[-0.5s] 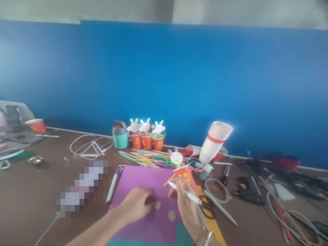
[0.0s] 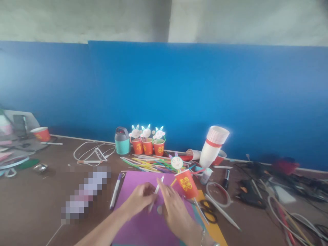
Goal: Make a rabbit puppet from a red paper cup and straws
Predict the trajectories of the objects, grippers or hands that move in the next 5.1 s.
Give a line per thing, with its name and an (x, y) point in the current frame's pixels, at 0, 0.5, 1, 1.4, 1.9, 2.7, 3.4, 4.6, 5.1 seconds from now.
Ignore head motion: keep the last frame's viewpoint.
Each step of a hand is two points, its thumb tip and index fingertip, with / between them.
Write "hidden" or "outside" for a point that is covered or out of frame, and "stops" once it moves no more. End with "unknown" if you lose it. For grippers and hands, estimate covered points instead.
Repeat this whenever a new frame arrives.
white marker pen: (156, 192) (125, 172) (124, 175) stops
thin roll of double-sided tape: (218, 194) (218, 194) (218, 194) (218, 194) (218, 194) (201, 187) (187, 181) (183, 182) (187, 178)
left hand: (158, 193)/(155, 196) (123, 177)/(125, 176) (131, 173)/(134, 168) (157, 208)/(161, 204) (155, 210)/(160, 212) (184, 191)/(189, 183) (176, 179)/(184, 170) (173, 175)/(180, 173) (178, 180)/(186, 173)
right hand: (168, 207)/(157, 182) (163, 208)/(159, 203) (164, 212)/(160, 209) (178, 194)/(172, 196) (193, 191)/(189, 195) (206, 193)/(207, 197) (183, 187)/(184, 196) (182, 188)/(178, 195) (182, 177)/(182, 187)

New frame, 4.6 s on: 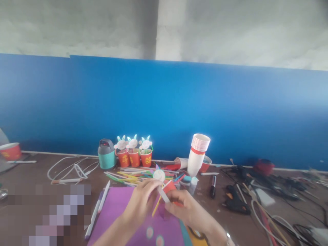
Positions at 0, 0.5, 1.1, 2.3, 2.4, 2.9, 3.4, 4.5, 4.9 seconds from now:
small oval paper paw: (150, 233) (150, 233) (150, 233) (150, 233) (150, 233) (150, 233) (150, 233) (160, 198) (161, 197)
thin roll of double-sided tape: (165, 196) (169, 192) (167, 192) (166, 192) (177, 187) (205, 209) (211, 214) stops
left hand: (157, 189)/(164, 185) (161, 194)/(169, 185) (160, 190)/(161, 191) (159, 187)/(160, 194) (151, 179)/(152, 182) (164, 203)/(162, 204) (158, 206)/(163, 204) (157, 197)/(158, 206) (165, 197)/(164, 203)
right hand: (163, 204)/(160, 212) (165, 190)/(166, 201) (164, 194)/(165, 202) (167, 190)/(171, 203) (177, 185)/(184, 198) (206, 204)/(205, 210) (169, 205)/(165, 209) (166, 199)/(164, 205) (166, 194)/(167, 201)

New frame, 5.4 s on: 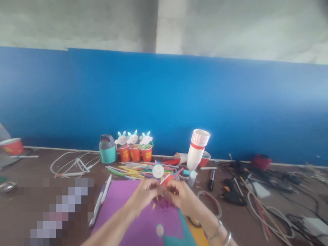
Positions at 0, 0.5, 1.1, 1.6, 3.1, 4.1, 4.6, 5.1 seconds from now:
small oval paper paw: (164, 190) (166, 188) (163, 187) (163, 187) (161, 182) (160, 178) stops
small glue bottle: (192, 179) (192, 179) (192, 179) (192, 179) (192, 179) (193, 177) (172, 183) (172, 182)
left hand: (169, 186)/(164, 196) (168, 189)/(163, 194) (162, 186)/(161, 198) (163, 186)/(162, 198) (162, 184)/(161, 193) (160, 179)/(159, 185) (160, 182)/(163, 184) (160, 183)/(163, 187)
right hand: (162, 191)/(168, 199) (162, 191)/(166, 199) (168, 187)/(163, 194) (167, 186)/(164, 193) (165, 183)/(162, 190) (192, 180)/(196, 182) (169, 188)/(169, 185) (170, 187)/(170, 183)

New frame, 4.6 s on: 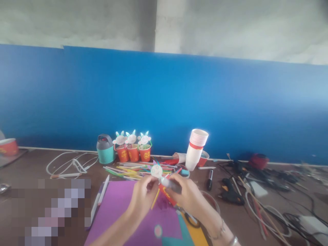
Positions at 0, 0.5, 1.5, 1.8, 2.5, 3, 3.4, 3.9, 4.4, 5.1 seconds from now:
red paper cup rabbit puppet: (168, 192) (168, 192) (168, 192) (168, 192) (169, 190) (164, 182) (162, 180) (164, 182) stops
small oval paper paw: (159, 180) (159, 180) (161, 182) (162, 182) (170, 179) (171, 183) (188, 171) (192, 173) (191, 176) (191, 177)
small glue bottle: (170, 184) (170, 183) (191, 178) (190, 177) (189, 182) stops
left hand: (159, 182)/(161, 185) (158, 183)/(161, 187) (155, 186)/(161, 187) (157, 187)/(163, 188) (160, 188)/(161, 191) (163, 184)/(162, 187) (162, 183)/(157, 171) (164, 185)/(160, 173) stops
right hand: (167, 188)/(167, 185) (169, 187)/(168, 183) (191, 182)/(189, 179) (188, 182)/(189, 177) (170, 178)/(171, 186) (172, 181)/(176, 187) (189, 169)/(190, 174) (190, 171)/(193, 176) (190, 173)/(195, 177) (189, 175)/(195, 178)

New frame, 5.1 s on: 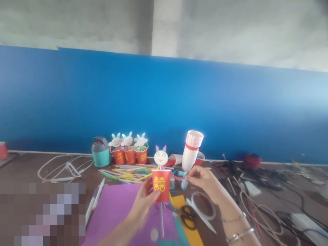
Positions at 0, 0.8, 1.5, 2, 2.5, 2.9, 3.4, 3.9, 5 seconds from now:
left hand: (160, 189)/(158, 176) (159, 187)/(156, 175) (161, 189)/(159, 177) (159, 186)/(155, 175) (158, 187)/(155, 175) (161, 190)/(157, 175) (162, 195)/(161, 178) (157, 187)/(155, 174) (157, 187)/(155, 174)
right hand: (184, 176)/(191, 179) (185, 173)/(188, 177) (186, 171)/(191, 168) (185, 172)/(187, 162) (183, 175)/(182, 174) (183, 176)/(182, 172) (187, 185)/(186, 177) (185, 180)/(182, 170) (181, 172)/(180, 174)

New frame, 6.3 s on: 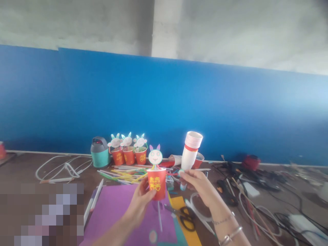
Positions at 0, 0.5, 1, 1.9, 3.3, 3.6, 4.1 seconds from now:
red paper cup rabbit puppet: (157, 184) (158, 185) (157, 184) (158, 185) (158, 183) (163, 187) (164, 188)
left hand: (156, 188)/(154, 174) (157, 190)/(156, 175) (157, 189)/(155, 175) (156, 189)/(154, 173) (158, 194)/(153, 175) (158, 199)/(156, 178) (156, 200)/(157, 179)
right hand: (179, 172)/(179, 179) (179, 172)/(183, 180) (178, 171)/(180, 178) (179, 169)/(182, 178) (183, 174)/(180, 166) (184, 178)/(179, 168) (183, 180)/(179, 170)

